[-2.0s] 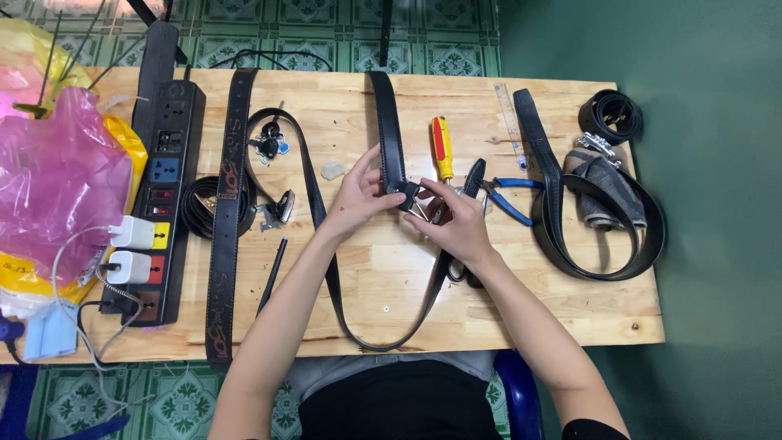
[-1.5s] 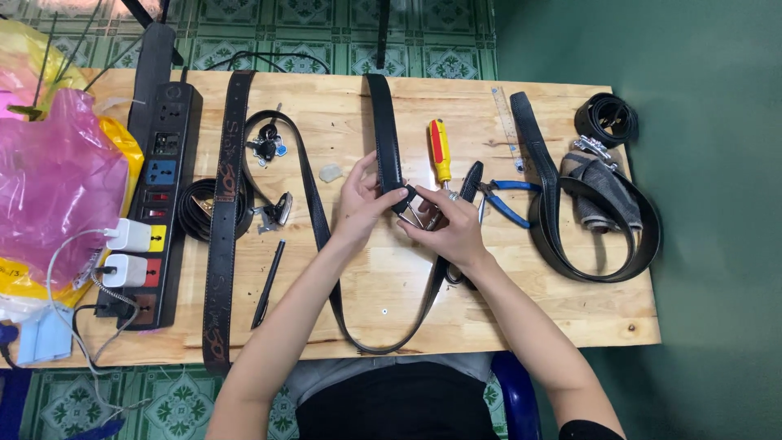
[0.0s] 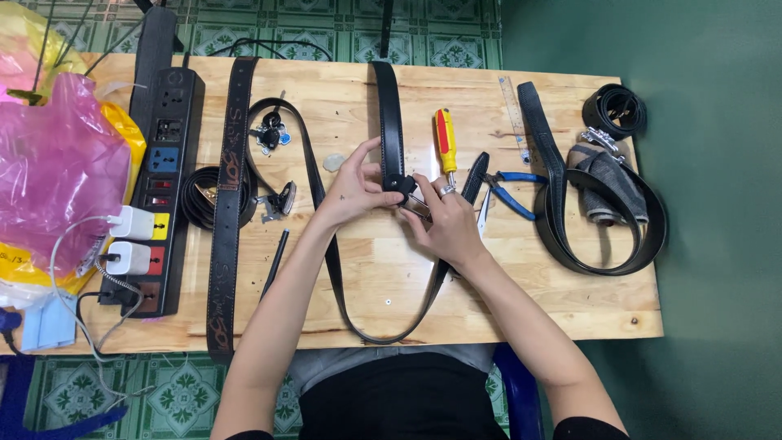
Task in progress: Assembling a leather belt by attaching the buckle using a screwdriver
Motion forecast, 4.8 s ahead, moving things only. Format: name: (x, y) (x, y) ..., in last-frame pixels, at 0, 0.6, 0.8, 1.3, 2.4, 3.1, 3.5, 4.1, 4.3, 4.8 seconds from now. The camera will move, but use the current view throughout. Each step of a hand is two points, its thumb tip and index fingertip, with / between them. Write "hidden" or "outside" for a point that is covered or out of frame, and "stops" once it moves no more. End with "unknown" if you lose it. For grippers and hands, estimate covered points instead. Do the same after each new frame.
black leather belt with metal buckle: (393, 172) (393, 171) (392, 169) (392, 168) (394, 167) (396, 165) (397, 168) (404, 173) (407, 171) (421, 165)
left hand: (401, 202)/(386, 137) (401, 199)/(383, 140) (402, 189)/(382, 135) (406, 179)/(382, 135) (408, 189)/(386, 138) (409, 180)/(387, 142) (414, 187)/(400, 155) (423, 201)/(407, 162) (424, 197)/(406, 156) (419, 196)/(404, 166)
right hand: (403, 211)/(414, 177) (405, 205)/(414, 169) (400, 207)/(413, 169) (402, 210)/(416, 175) (407, 205)/(417, 167) (404, 208)/(415, 167) (399, 220)/(412, 170) (409, 226)/(420, 164) (411, 223)/(421, 169) (417, 204)/(429, 167)

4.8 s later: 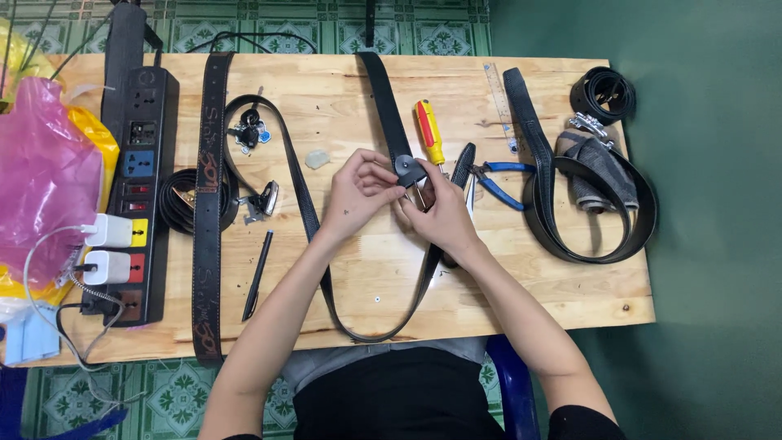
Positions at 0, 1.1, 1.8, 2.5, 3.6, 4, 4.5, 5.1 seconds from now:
black leather belt with metal buckle: (403, 160) (391, 171) (396, 170) (399, 159) (400, 156) (396, 156) (386, 157) (381, 158)
left hand: (403, 192)/(387, 162) (402, 198)/(402, 199) (402, 196)/(408, 198) (399, 186)/(407, 181) (406, 187)/(393, 168) (397, 184)/(387, 163) (390, 176)/(373, 155) (388, 170)/(381, 154)
right hand: (401, 200)/(411, 161) (402, 212)/(395, 180) (406, 213)/(399, 183) (401, 204)/(411, 156) (420, 186)/(413, 157) (412, 187)/(410, 159) (409, 189)/(405, 167) (403, 190)/(404, 176)

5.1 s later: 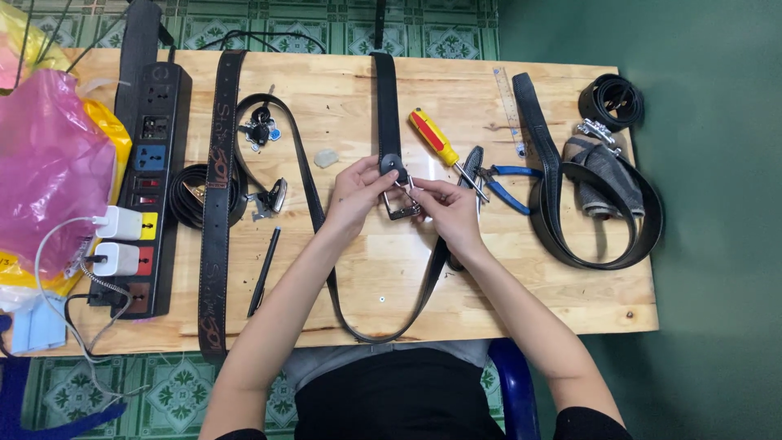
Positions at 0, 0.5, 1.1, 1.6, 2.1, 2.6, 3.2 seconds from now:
right hand: (412, 192)/(413, 179) (406, 193)/(410, 180) (405, 195)/(409, 180) (403, 196)/(405, 182) (397, 197)/(399, 183) (410, 190)/(410, 175) (382, 211)/(398, 194)

